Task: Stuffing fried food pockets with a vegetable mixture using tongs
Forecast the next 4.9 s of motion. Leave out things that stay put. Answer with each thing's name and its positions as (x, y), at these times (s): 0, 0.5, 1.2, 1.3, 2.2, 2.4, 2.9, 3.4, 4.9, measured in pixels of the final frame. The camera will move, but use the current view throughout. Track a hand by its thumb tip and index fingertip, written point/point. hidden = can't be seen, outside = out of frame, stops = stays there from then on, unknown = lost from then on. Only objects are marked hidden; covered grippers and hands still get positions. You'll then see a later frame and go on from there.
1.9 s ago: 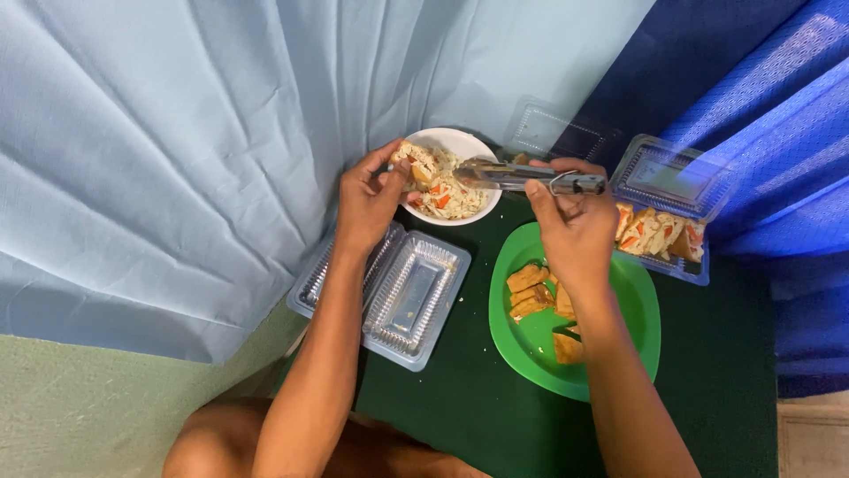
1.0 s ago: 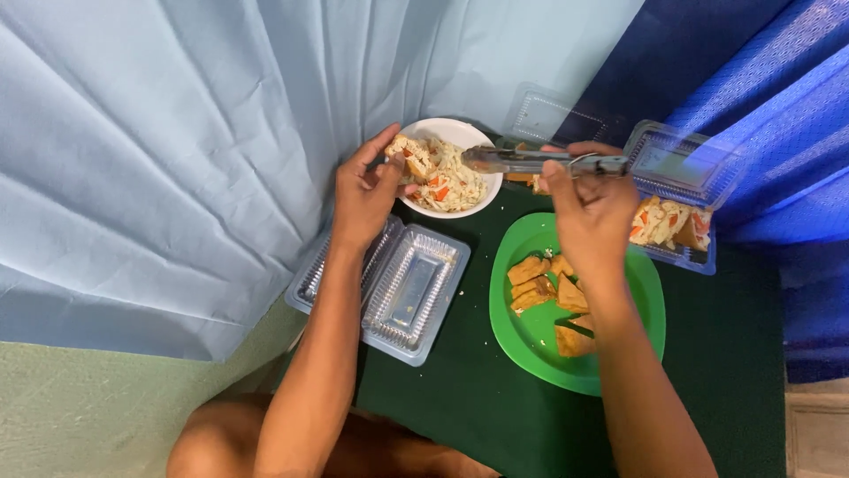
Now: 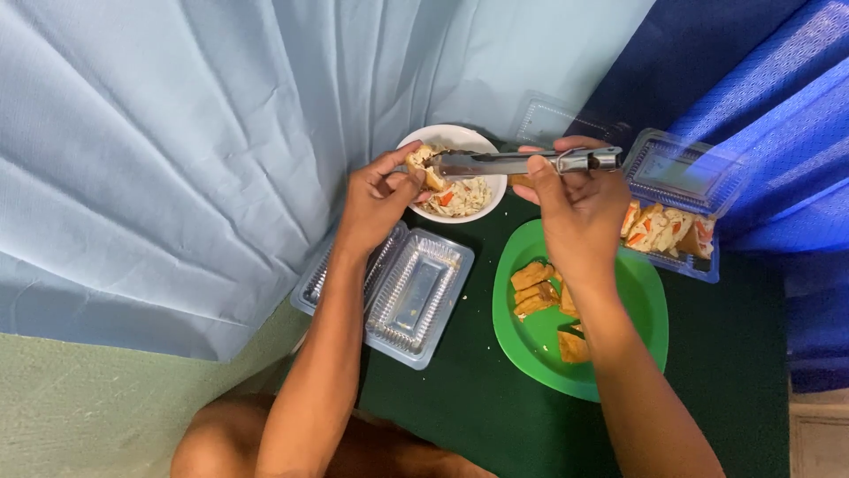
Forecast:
metal tongs: (527, 162) (525, 164) (542, 178) (538, 178) (556, 168) (548, 154) (561, 173) (543, 181) (542, 146)
right hand: (535, 156)/(556, 147) (529, 165)/(555, 150) (556, 173)/(572, 166) (554, 171)/(569, 169) (583, 165)/(593, 160) (581, 151)/(595, 142) (589, 170)/(603, 164) (560, 171)/(572, 169) (565, 137)/(582, 126)

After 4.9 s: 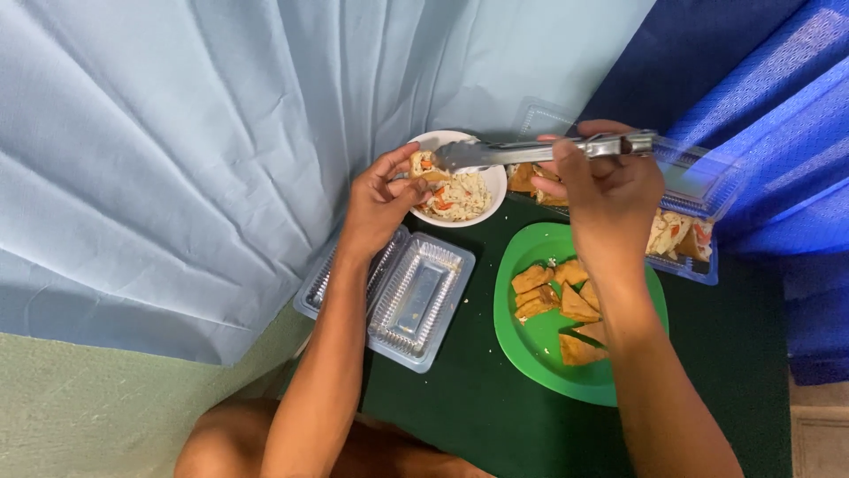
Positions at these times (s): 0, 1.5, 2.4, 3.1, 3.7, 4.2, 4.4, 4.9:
metal tongs: (541, 151) (511, 159) (527, 158) (503, 164) (505, 183) (524, 217) (511, 221) (502, 224)
stuffed fried tofu pocket: (428, 169) (408, 179) (410, 181) (409, 184) (401, 178) (398, 174) (400, 170) (404, 169)
left hand: (423, 187)/(416, 144) (438, 202)/(401, 124) (436, 203)/(388, 125) (438, 207)/(397, 128) (396, 179)/(395, 133) (394, 188)/(383, 131) (396, 182)/(386, 128) (406, 180)/(395, 127)
right hand: (564, 142)/(580, 131) (504, 162)/(528, 137) (536, 158)/(556, 138) (503, 166)/(529, 140) (517, 185)/(539, 168) (528, 227)/(557, 218) (511, 231)/(541, 219) (494, 236)/(520, 221)

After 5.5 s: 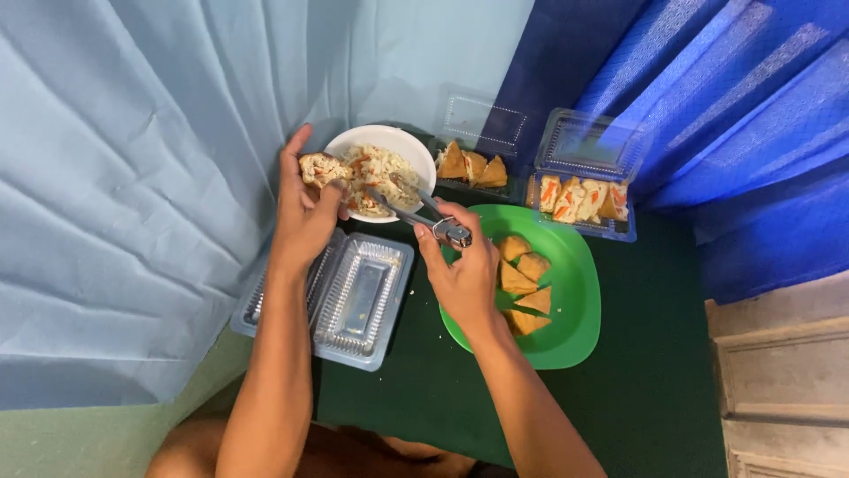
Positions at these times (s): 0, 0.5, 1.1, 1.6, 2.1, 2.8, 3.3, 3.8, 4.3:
metal tongs: (422, 211) (422, 211) (453, 205) (449, 209) (443, 211) (429, 128) (415, 121) (399, 122) (447, 113)
left hand: (333, 184)/(307, 129) (336, 189)/(307, 130) (336, 191)/(309, 131) (334, 189)/(309, 131) (326, 192)/(307, 134) (327, 197)/(317, 138) (344, 197)/(338, 156) (345, 198)/(328, 152) (345, 194)/(335, 157)
right hand: (421, 228)/(439, 209) (423, 227)/(441, 208) (460, 216)/(477, 204) (458, 217)/(477, 206) (451, 217)/(466, 204) (440, 140)/(443, 110) (424, 127)/(424, 103) (412, 135)/(403, 105) (469, 97)/(478, 79)

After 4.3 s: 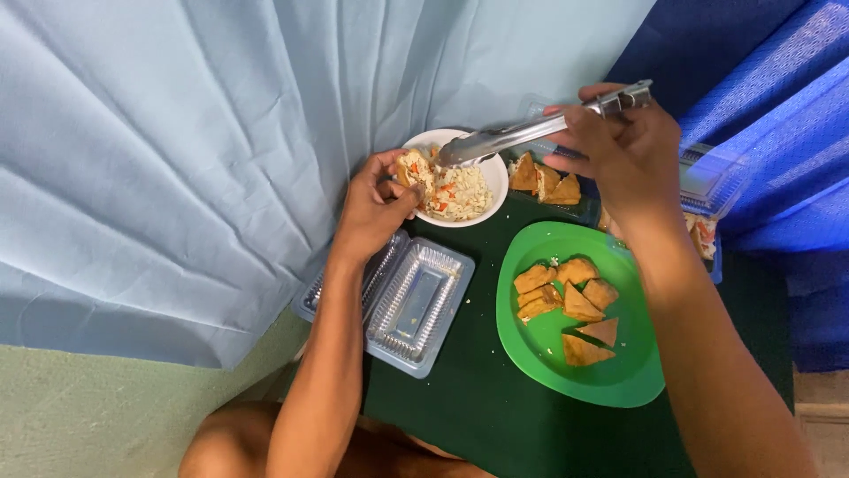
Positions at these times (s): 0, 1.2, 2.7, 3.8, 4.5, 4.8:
metal tongs: (544, 126) (560, 120) (504, 141) (537, 152) (520, 144) (496, 160)
left hand: (415, 196)/(410, 157) (428, 189)/(404, 140) (432, 196)/(411, 140) (427, 183)/(398, 140) stops
right hand: (574, 112)/(582, 94) (588, 106)/(605, 87) (518, 146)/(539, 115) (548, 147)/(575, 129) (530, 134)/(548, 112) (516, 149)/(522, 142)

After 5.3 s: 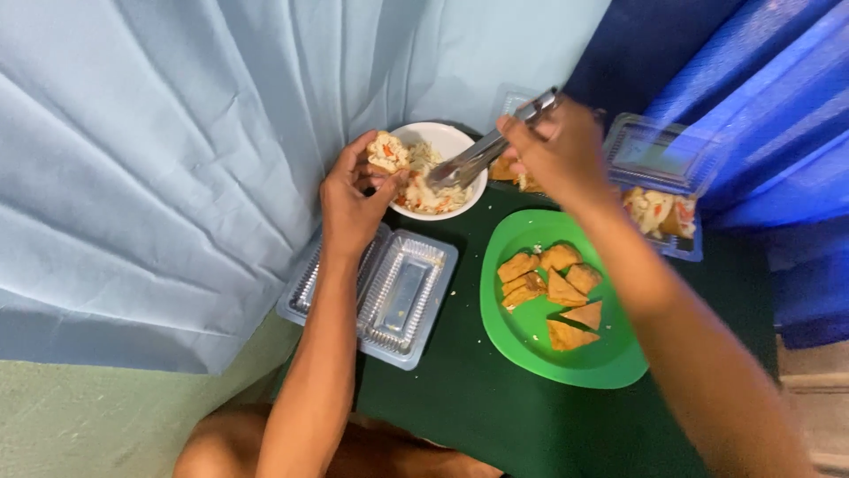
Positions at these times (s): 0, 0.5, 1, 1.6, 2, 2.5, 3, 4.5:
metal tongs: (494, 141) (478, 160) (483, 173) (524, 146) (504, 110) (474, 131) (518, 115) (470, 127)
right hand: (504, 122)/(517, 117) (484, 155)/(495, 144) (487, 184)/(503, 155) (539, 143)/(558, 123) (510, 105)/(525, 81) (476, 133)/(487, 110) (526, 109)/(541, 90) (484, 120)/(500, 96)

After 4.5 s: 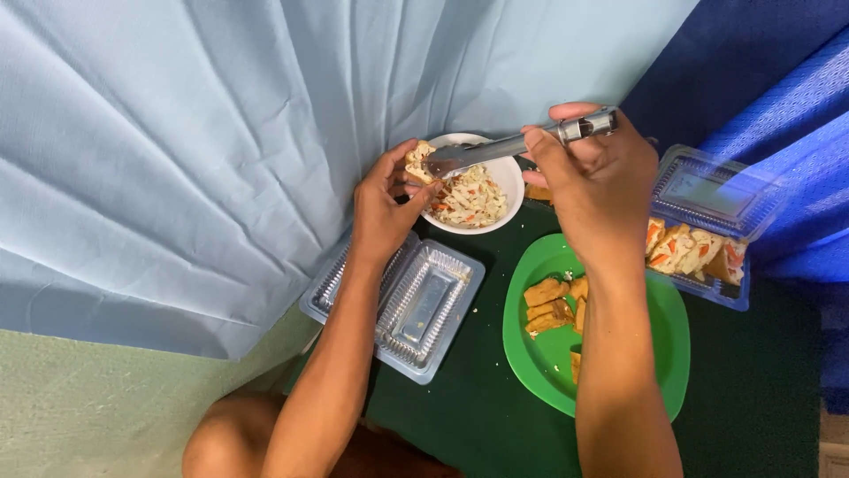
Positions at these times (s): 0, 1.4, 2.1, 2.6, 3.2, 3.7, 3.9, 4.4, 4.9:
metal tongs: (519, 143) (561, 142) (516, 141) (517, 144) (515, 142) (556, 148) (502, 167) (550, 147) (538, 153)
right hand: (535, 138)/(556, 113) (573, 135)/(591, 125) (529, 135)/(555, 113) (529, 139)/(551, 118) (526, 142)/(548, 119) (566, 140)/(590, 124) (499, 165)/(521, 150) (547, 144)/(567, 120) (545, 152)/(566, 130)

